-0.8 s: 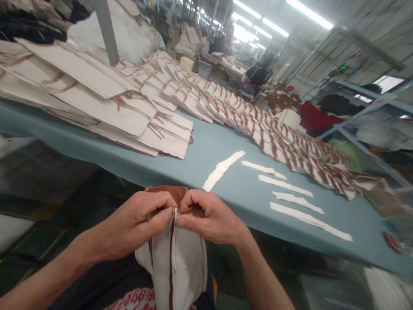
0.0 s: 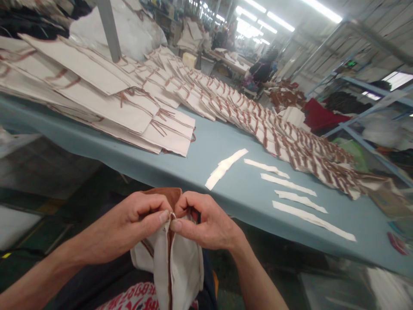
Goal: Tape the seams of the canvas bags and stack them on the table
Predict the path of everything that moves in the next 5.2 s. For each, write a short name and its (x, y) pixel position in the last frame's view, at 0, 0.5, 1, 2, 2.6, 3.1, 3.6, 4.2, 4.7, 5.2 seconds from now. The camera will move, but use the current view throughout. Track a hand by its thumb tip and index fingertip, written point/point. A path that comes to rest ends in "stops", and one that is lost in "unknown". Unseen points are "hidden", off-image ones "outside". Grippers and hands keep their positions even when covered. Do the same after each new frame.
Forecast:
cream canvas bag with brown lining: (169, 254) (169, 258) (167, 259) (168, 257) (165, 256) (174, 260) (174, 260) (173, 260) (171, 259) (161, 257)
left hand: (171, 213)/(156, 235) (169, 218)/(152, 242) (168, 224)/(139, 246) (163, 229)/(152, 245) (152, 222)/(144, 239) (155, 217)/(155, 233) (156, 219)/(153, 231) (162, 216)/(159, 231) (159, 217)/(155, 234) (157, 220)/(148, 238)
right hand: (159, 229)/(181, 223) (169, 226)/(184, 226) (167, 230)/(185, 229) (159, 229)/(171, 225) (167, 226)/(173, 233) (169, 225)/(185, 225) (166, 230)/(180, 231) (164, 225)/(175, 228) (164, 219)/(165, 223) (161, 218)/(160, 229)

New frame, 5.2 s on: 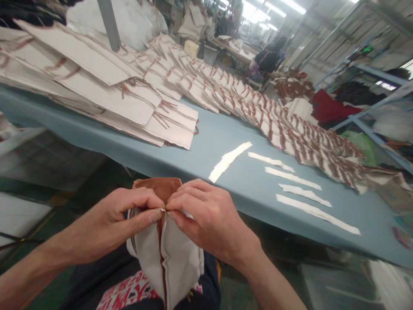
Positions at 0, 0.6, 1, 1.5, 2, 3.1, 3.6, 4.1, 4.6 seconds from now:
cream canvas bag with brown lining: (166, 245) (165, 243) (168, 247) (161, 232) (164, 237) (161, 232) stops
left hand: (161, 210)/(154, 227) (160, 212)/(150, 231) (165, 229)/(159, 248) (150, 224)/(154, 239) (153, 228)/(157, 243) (157, 227)/(162, 238) (157, 228)/(161, 242) (162, 227)/(162, 241) (162, 225)/(154, 243)
right hand: (166, 207)/(165, 219) (172, 207)/(174, 223) (191, 197)/(182, 211) (174, 215)/(164, 220) (160, 230)/(161, 228) (166, 225)/(171, 232) (165, 230)/(168, 234) (168, 227)/(176, 236) (173, 219)/(176, 238)

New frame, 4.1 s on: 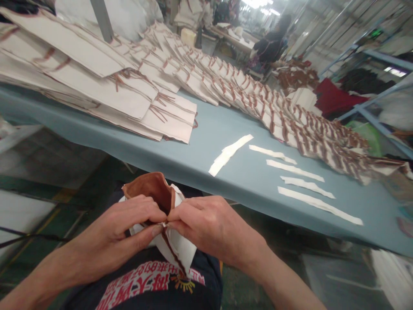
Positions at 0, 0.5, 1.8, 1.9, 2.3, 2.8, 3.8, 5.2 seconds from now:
cream canvas bag with brown lining: (162, 224) (162, 224) (155, 235) (153, 237) (156, 238) (153, 246) (150, 252) (158, 247)
left hand: (160, 221)/(161, 235) (161, 218)/(153, 237) (157, 225)/(145, 240) (159, 223)/(148, 241) (157, 208)/(159, 226) (145, 208)/(149, 222) (141, 203)/(142, 220) (148, 209)/(141, 221)
right hand: (167, 220)/(175, 229) (171, 212)/(175, 231) (172, 222)/(175, 227) (173, 218)/(177, 227) (172, 210)/(165, 216) (148, 223)/(159, 218) (145, 219)/(163, 224) (157, 211)/(162, 218)

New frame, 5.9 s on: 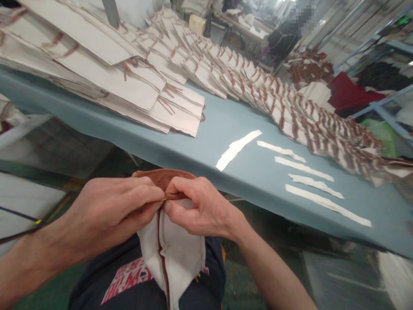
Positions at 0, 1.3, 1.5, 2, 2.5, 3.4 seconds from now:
cream canvas bag with brown lining: (170, 239) (169, 247) (166, 246) (167, 249) (175, 249) (200, 228)
left hand: (155, 199)/(156, 207) (149, 207)/(157, 205) (147, 214)/(151, 223) (157, 218)/(137, 223) (147, 210)/(157, 210) (193, 185)/(179, 212)
right hand: (168, 207)/(175, 206) (148, 222)/(176, 224) (143, 233)/(169, 230) (141, 236)/(167, 234) (155, 212)/(171, 216) (191, 200)/(202, 209)

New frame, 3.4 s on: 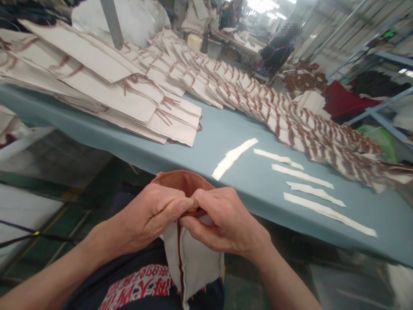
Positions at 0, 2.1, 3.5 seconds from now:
cream canvas bag with brown lining: (190, 244) (185, 266) hidden
left hand: (185, 199)/(170, 227) (168, 223)/(145, 249) unknown
right hand: (182, 214)/(193, 223) (153, 234)/(183, 234) unknown

